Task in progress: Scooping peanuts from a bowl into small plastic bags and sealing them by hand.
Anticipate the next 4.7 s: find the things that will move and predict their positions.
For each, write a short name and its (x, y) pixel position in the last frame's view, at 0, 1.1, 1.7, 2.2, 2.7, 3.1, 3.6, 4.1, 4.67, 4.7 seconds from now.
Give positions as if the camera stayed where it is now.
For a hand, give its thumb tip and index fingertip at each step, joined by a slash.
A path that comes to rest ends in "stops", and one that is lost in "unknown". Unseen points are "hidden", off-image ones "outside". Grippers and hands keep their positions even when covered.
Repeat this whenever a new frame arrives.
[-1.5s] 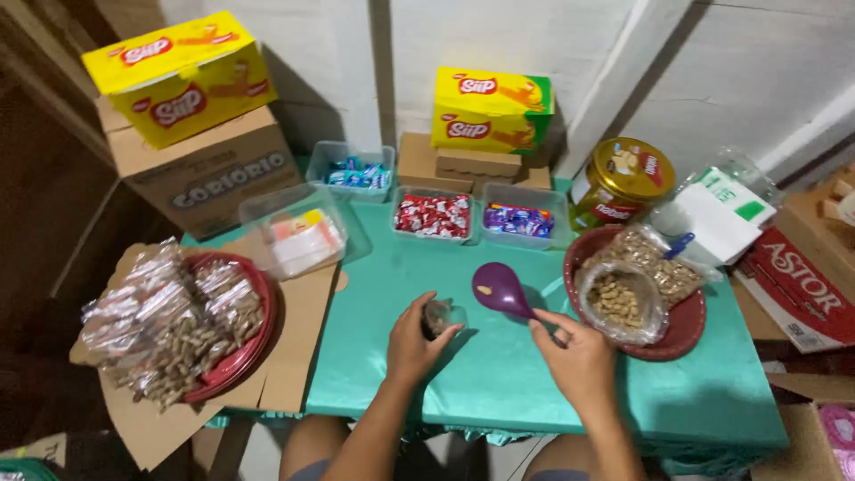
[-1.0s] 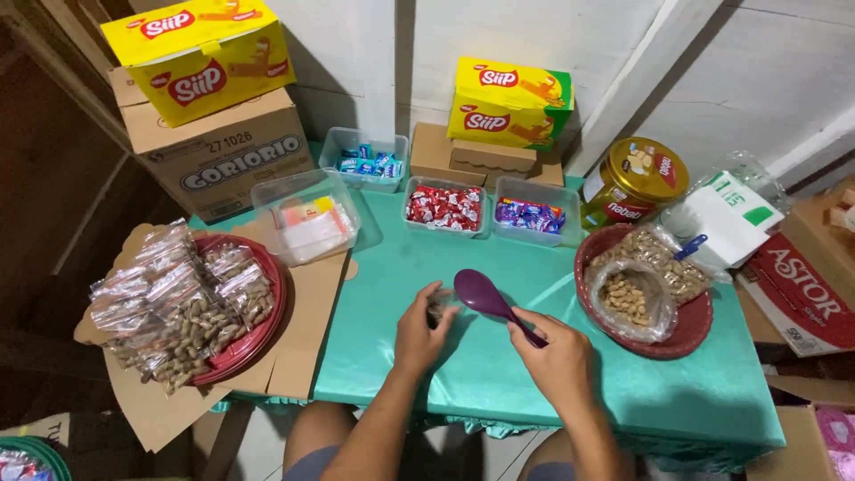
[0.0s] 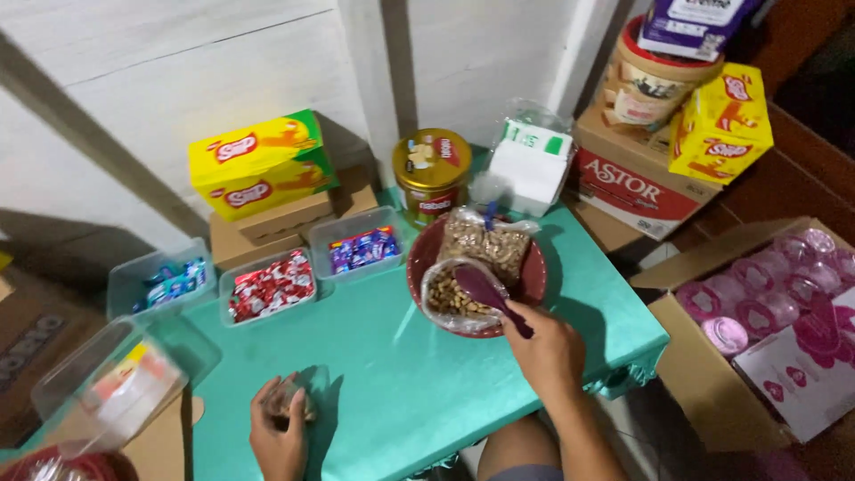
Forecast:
purple plastic spoon: (492, 297) (469, 303) (482, 296) (396, 332) (322, 390) (336, 377) (461, 302) (485, 288) (484, 292) (482, 294)
left hand: (298, 391)/(279, 380) (307, 387)/(288, 379) (308, 390)/(287, 378) (316, 397)/(294, 381) (316, 406)/(293, 382) (316, 404)/(294, 379) (313, 399)/(292, 375) stops
right hand: (504, 322)/(509, 303) (478, 320)/(479, 302) (496, 319)/(497, 307) (411, 355)/(415, 340) (334, 415)/(328, 391) (348, 405)/(342, 379) (475, 335)/(482, 315) (507, 313)/(501, 294) (501, 313)/(502, 286) (497, 312)/(498, 285)

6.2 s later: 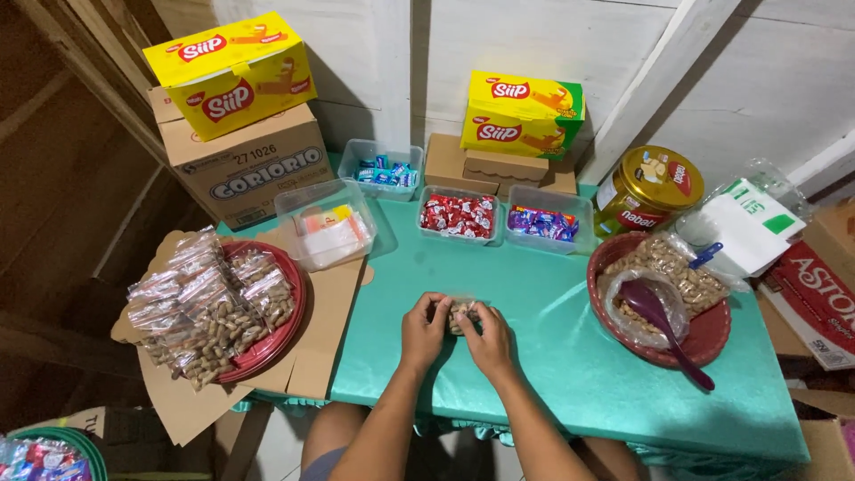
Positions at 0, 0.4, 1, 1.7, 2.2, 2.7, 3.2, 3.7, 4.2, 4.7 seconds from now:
right hand: (459, 315)/(467, 321) (463, 307)/(465, 311) (465, 308)/(464, 308) (470, 302)/(466, 303) (473, 304)/(470, 303) (462, 310)/(462, 308) (466, 311)/(463, 309) (466, 309)/(464, 309) (474, 305)/(470, 308) (479, 303)/(475, 306)

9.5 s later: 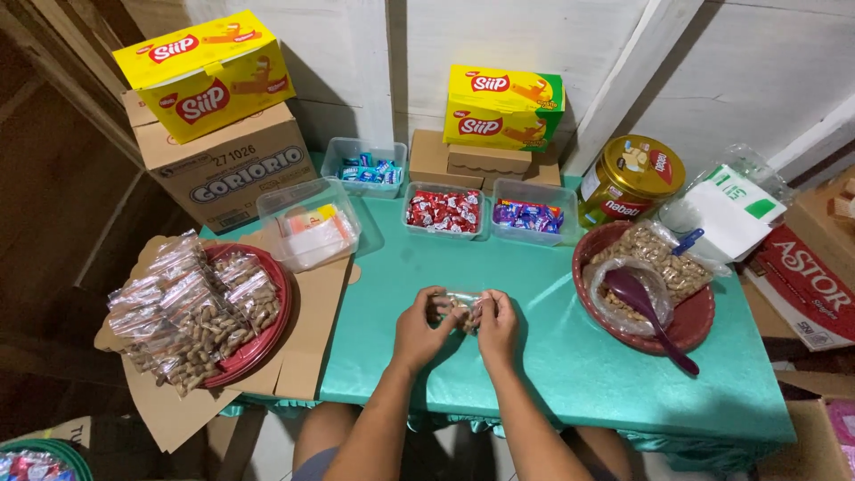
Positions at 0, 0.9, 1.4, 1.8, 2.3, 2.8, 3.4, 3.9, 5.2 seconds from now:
small clear zip bag of peanuts: (457, 310) (449, 298) (442, 299) (445, 294) (447, 301) (446, 302) (448, 304) stops
left hand: (460, 311)/(444, 292) (444, 304)/(446, 296) (445, 311)/(441, 289) (444, 307)/(437, 286) (450, 298)/(451, 289) (443, 302)/(444, 300) (448, 306)/(450, 296) (437, 304)/(447, 299) (448, 305)/(447, 295)
right hand: (488, 297)/(482, 297) (455, 302)/(469, 291) (455, 305)/(465, 285) (447, 302)/(458, 294) (453, 307)/(455, 312) (458, 298)/(457, 310) (460, 298)/(457, 306) (450, 306)/(452, 305) (463, 298)/(452, 304)

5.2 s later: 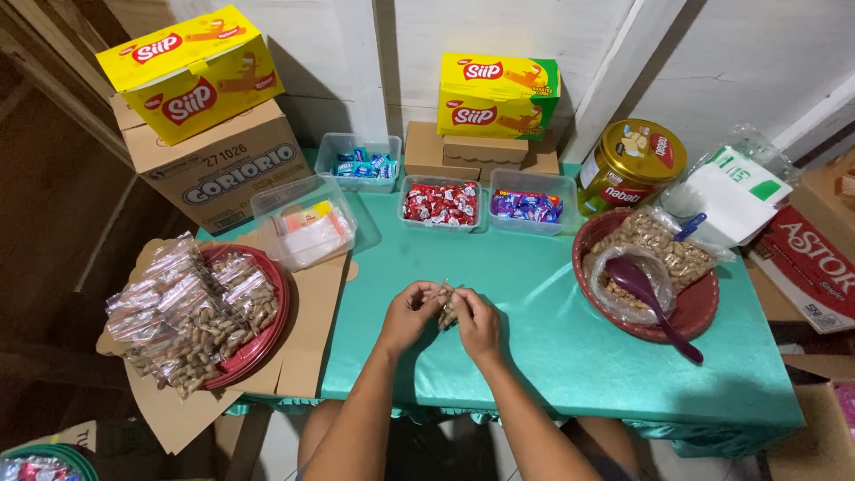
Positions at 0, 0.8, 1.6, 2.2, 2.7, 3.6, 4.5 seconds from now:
small clear zip bag of peanuts: (445, 303) (444, 295) (434, 285) (434, 286) (433, 284) (438, 293) (436, 297)
left hand: (444, 298)/(444, 289) (446, 305)/(436, 279) (441, 301)/(422, 266) (436, 295)/(420, 266) (436, 296)/(421, 268) (438, 291)/(440, 283) (438, 292)/(437, 279)
right hand: (460, 291)/(449, 297) (465, 292)/(457, 291) (452, 296)/(455, 289) (443, 302)/(451, 296) (448, 303)/(449, 302) (450, 295)/(451, 302) (449, 295)/(447, 305)

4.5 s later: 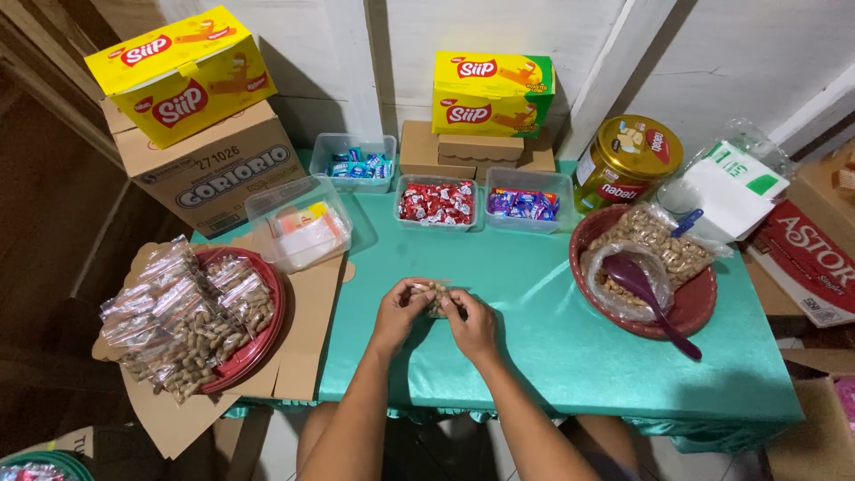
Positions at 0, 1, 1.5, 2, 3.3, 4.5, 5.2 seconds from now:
small clear zip bag of peanuts: (433, 298) (438, 299) (449, 288) (456, 272) (192, 331) hidden hidden
left hand: (435, 293)/(433, 279) (441, 294)/(428, 276) (442, 301)/(430, 280) (431, 297)/(429, 282) (406, 299)/(419, 288) (442, 305)/(448, 298) (450, 307)/(455, 303)
right hand: (446, 296)/(444, 306) (440, 303)/(447, 293) (451, 295)/(459, 285) (461, 283)/(469, 271) (199, 336)/(207, 308) (495, 296)/(495, 290) (490, 302)/(487, 299)

